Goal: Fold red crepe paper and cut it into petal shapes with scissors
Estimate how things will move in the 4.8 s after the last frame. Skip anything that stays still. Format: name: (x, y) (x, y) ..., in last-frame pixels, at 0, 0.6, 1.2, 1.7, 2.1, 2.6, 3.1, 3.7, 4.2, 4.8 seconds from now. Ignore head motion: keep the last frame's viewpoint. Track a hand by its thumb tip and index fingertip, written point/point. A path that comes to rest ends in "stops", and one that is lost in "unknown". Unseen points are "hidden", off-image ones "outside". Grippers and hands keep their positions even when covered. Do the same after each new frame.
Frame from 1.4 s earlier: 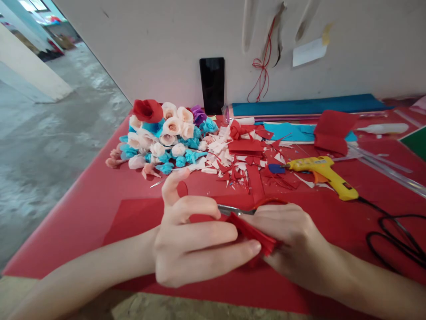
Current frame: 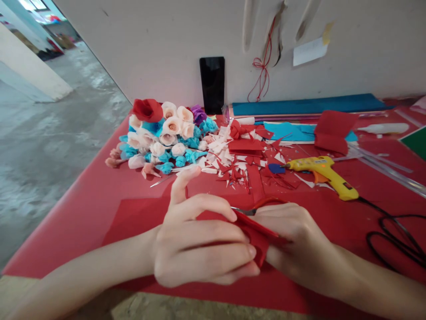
scissors with red and yellow handles: (249, 212) (252, 212) (250, 244) stops
folded red crepe paper piece: (260, 236) (240, 225) (229, 193) (183, 192) (163, 192) (186, 172) (280, 227) (199, 217) (179, 214) (181, 216)
left hand: (252, 262)/(249, 256) (239, 218)/(247, 225) (202, 175)/(206, 177) (188, 203)/(192, 198) (187, 206)/(192, 200) (189, 208)/(194, 199) (188, 213)/(192, 202) (178, 223)/(188, 221) (176, 224)/(186, 221) (178, 221)/(187, 218)
right hand: (261, 235)/(267, 255) (250, 226)/(261, 247) (252, 184)/(247, 184) (218, 182)/(216, 187) (205, 175)/(205, 178) (238, 163)/(237, 163) (304, 218)/(294, 209) (243, 196)/(238, 195) (204, 203)/(202, 210) (201, 209)/(201, 214)

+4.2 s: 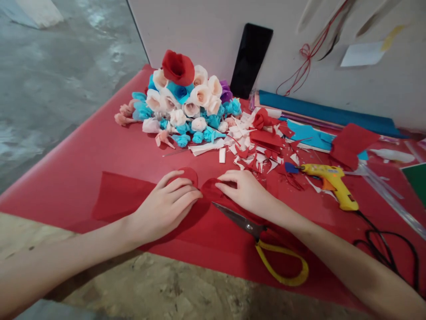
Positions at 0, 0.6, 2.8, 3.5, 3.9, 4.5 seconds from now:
folded red crepe paper piece: (212, 188) (211, 191) (238, 200) (296, 185) (284, 190) (285, 202)
left hand: (190, 198)/(199, 197) (193, 196)/(201, 195) (260, 240)/(300, 287) (259, 156)/(265, 154) (267, 182)/(279, 176) (269, 187)/(264, 199)
right hand: (219, 184)/(214, 190) (215, 189)/(212, 194) (279, 125)/(275, 116) (293, 177)/(287, 175) (286, 185)/(276, 185) (294, 179)/(278, 188)

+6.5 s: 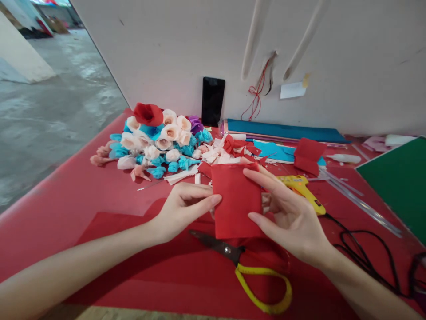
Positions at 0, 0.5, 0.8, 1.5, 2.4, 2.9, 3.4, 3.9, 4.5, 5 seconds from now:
folded red crepe paper piece: (236, 200) (228, 221) (226, 211) (221, 195) (237, 188) (239, 204) (240, 199) (238, 224) (237, 236) (236, 235)
left hand: (220, 197)/(211, 219) (225, 198)/(226, 197) (221, 192)/(218, 194) (215, 180)/(213, 187) (229, 201)/(227, 197) (225, 201)/(224, 203) (224, 203)/(235, 196) (222, 213)/(235, 217) (224, 231)/(235, 243) (220, 222)/(234, 246)
right hand: (250, 212)/(244, 173) (244, 230)/(244, 171) (244, 213)/(231, 205) (260, 221)/(267, 236) (249, 192)/(248, 190) (245, 198)/(247, 197) (254, 199)/(251, 194) (262, 211)/(253, 214) (266, 221)/(255, 240) (262, 218)/(259, 240)

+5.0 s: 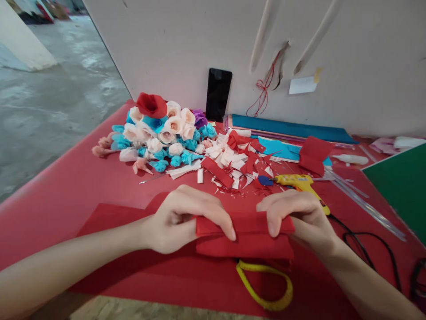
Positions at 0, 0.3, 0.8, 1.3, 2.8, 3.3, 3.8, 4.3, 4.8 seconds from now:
folded red crepe paper piece: (245, 234) (243, 240) (245, 229) (247, 258) (246, 253) (245, 264) (243, 239) (250, 232) (253, 186)
left hand: (229, 220)/(242, 245) (224, 228)/(241, 256) (223, 243)/(234, 241) (239, 229)/(235, 253) (235, 230)/(234, 259) (235, 232)/(229, 269) (231, 222)/(233, 247) (237, 226)/(227, 254) (215, 185)/(203, 214)
right hand: (270, 217)/(266, 240) (268, 226)/(274, 249) (303, 208)/(276, 224) (249, 248)/(241, 270) (251, 246)/(234, 234) (260, 258)/(280, 294) (266, 225)/(253, 243) (263, 223)/(269, 244) (285, 194)/(282, 211)

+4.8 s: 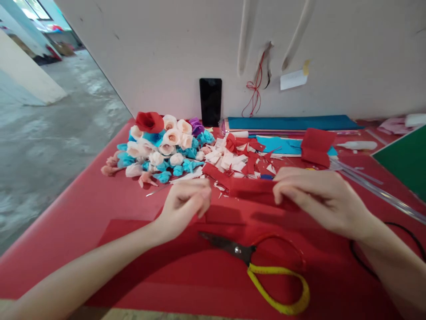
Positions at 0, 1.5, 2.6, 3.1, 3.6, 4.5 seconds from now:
scissors with red and yellow handles: (244, 253) (244, 253) (255, 266) (347, 247) (321, 242) (264, 263)
folded red crepe paper piece: (250, 188) (221, 211) hidden hidden hidden (203, 198)
left hand: (212, 191)/(204, 220) (229, 207)/(226, 217) unknown
right hand: (281, 192)/(281, 210) (233, 214)/(232, 212) (306, 285)/(269, 257) (315, 255)/(307, 247) (305, 261)/(281, 258) (289, 310)/outside

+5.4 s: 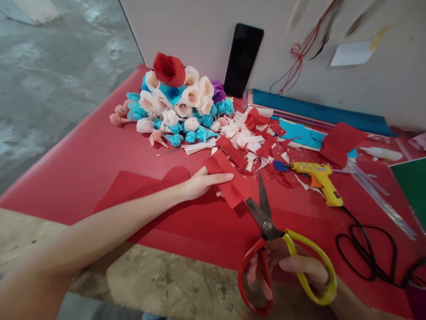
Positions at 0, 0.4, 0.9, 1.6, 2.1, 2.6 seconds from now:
folded red crepe paper piece: (228, 179) (229, 179) (228, 181) (229, 186) stops
left hand: (234, 176)/(227, 184) (235, 179)/(232, 181) (234, 181)/(231, 190) (234, 189)/(231, 191) stops
right hand: (283, 265)/(265, 280) (287, 254)/(274, 275) (283, 246)/(265, 263) (278, 245)/(269, 271) (275, 246)/(274, 280) (276, 262)/(271, 291)

